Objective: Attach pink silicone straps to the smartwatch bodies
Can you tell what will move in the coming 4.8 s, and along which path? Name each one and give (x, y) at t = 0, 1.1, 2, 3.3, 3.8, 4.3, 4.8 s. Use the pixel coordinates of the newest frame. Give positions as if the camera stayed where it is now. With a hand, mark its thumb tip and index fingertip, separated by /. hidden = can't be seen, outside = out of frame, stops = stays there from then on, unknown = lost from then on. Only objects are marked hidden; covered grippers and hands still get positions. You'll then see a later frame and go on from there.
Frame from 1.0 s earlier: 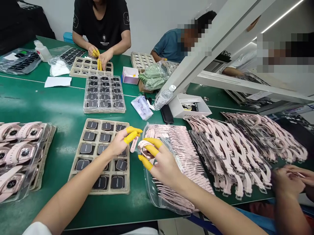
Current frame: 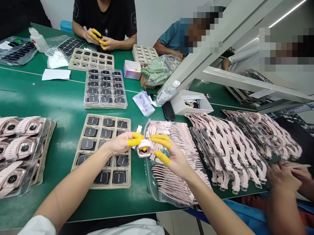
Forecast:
pink smartwatch with straps: (145, 148) (147, 150) (149, 148) (295, 126) (289, 129) hidden hidden
pink perforated strap: (138, 131) (138, 131) (138, 131) (138, 131) (138, 131) (138, 131) (135, 137)
left hand: (141, 141)/(142, 144) (152, 149)/(145, 153) (152, 151)/(144, 151) unknown
right hand: (155, 152)/(152, 140) (149, 154)/(148, 149) (150, 153)/(148, 145) (293, 124)/(300, 127) (274, 122)/(291, 127) (192, 139)/(190, 134) (135, 133)/(138, 128)

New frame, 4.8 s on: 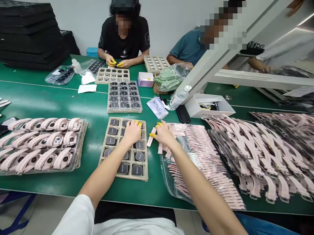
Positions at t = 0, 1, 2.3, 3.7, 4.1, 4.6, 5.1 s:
pink perforated strap: (151, 137) (158, 135) (156, 136) (138, 125) (140, 125) (148, 140) (149, 141)
rose-gold smartwatch body: (140, 124) (142, 123) (148, 128) (125, 115) (124, 115) (143, 127) (147, 132)
left hand: (138, 130)/(140, 127) (145, 127)/(146, 121) (147, 129)/(152, 124) (135, 112)/(128, 115) (131, 110)/(125, 113) (146, 129)/(149, 124) (144, 134)/(153, 128)
right hand: (151, 133)/(154, 129) (154, 121)/(151, 126) (155, 123)/(155, 127) (146, 130)/(144, 139) (149, 128)/(147, 136) (149, 131)/(147, 133) (149, 132)/(147, 136)

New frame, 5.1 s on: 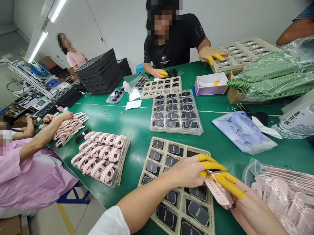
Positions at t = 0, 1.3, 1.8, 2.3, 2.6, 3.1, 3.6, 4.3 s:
pink perforated strap: (216, 191) (220, 187) (219, 177) (170, 159) (171, 147) (175, 136) (178, 140) (179, 139)
rose-gold smartwatch body: (212, 172) (211, 166) (217, 163) (196, 148) (200, 145) (199, 150) (198, 154) (198, 154)
pink buckle strap: hidden hidden (235, 171) (212, 164) (218, 164) (216, 164) (221, 166) (220, 169)
left hand: (204, 174)/(228, 170) (212, 171)/(222, 165) (224, 173)/(220, 152) (189, 145)/(190, 134) (181, 141)/(189, 132) (171, 135)/(185, 135) (178, 139)/(171, 130) (179, 152)/(180, 147)
right hand: (217, 176)/(213, 179) (220, 169)/(215, 175) (229, 167)/(223, 171) (209, 165)/(208, 171) (214, 164)/(207, 166) (216, 167)/(212, 162) (224, 169)/(229, 161) (227, 176)/(222, 168)

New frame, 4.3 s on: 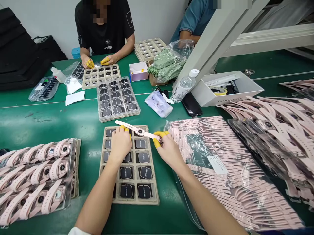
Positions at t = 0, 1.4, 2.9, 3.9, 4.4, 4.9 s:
rose-gold smartwatch body: hidden hidden (149, 137) (148, 139) (146, 134) (131, 127)
pair of pink straps: hidden hidden (157, 148) (158, 150) (161, 153) (158, 142)
left hand: (128, 135)/(128, 131) (124, 133)/(127, 130) (145, 140)/(155, 134) (149, 141)/(155, 137) (151, 136)/(151, 134) (140, 127)/(133, 127)
right hand: (157, 139)/(154, 135) (165, 143)/(164, 142) (153, 139)/(150, 144) (153, 138)/(154, 145) (155, 135)/(151, 141) (155, 136)/(155, 142)

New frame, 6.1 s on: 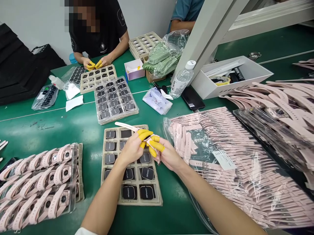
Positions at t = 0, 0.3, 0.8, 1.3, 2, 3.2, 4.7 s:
rose-gold smartwatch body: (147, 138) (147, 138) (148, 140) (143, 135) (135, 128) (147, 137) (149, 139)
pair of pink straps: (155, 148) (155, 148) (159, 149) (157, 149) (153, 141) (156, 147) (157, 148)
left hand: (141, 142)/(154, 134) (143, 141)/(155, 133) (148, 144)/(155, 136) (147, 136)/(146, 133) (142, 130)/(135, 130) (141, 140)/(153, 133) (148, 141)/(156, 136)
right hand: (149, 141)/(149, 145) (150, 140)/(150, 144) (150, 141)/(154, 146) (153, 134)/(148, 141) (149, 142)/(147, 140) (152, 140)/(152, 144) (151, 139)/(153, 144)

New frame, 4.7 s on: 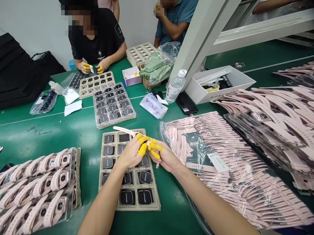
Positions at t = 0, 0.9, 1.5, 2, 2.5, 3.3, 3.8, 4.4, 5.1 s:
rose-gold smartwatch body: (146, 143) (146, 143) (147, 144) (146, 145) (145, 143) (146, 143) (145, 143) (133, 149) (140, 138)
left hand: (146, 145)/(153, 140) (146, 145)/(152, 139) (146, 147)/(152, 142) (145, 146)/(151, 144) (141, 147)/(152, 140) (139, 148)/(151, 138) (143, 146)/(153, 139) (130, 152)/(139, 151) (144, 140)/(146, 131)
right hand: (148, 143)/(150, 148) (149, 142)/(153, 149) (148, 143)/(151, 149) (147, 145)/(150, 150) (148, 143)/(149, 149) (148, 144)/(151, 151) (150, 144)/(153, 150) (151, 148)/(152, 155) (151, 145)/(151, 150)

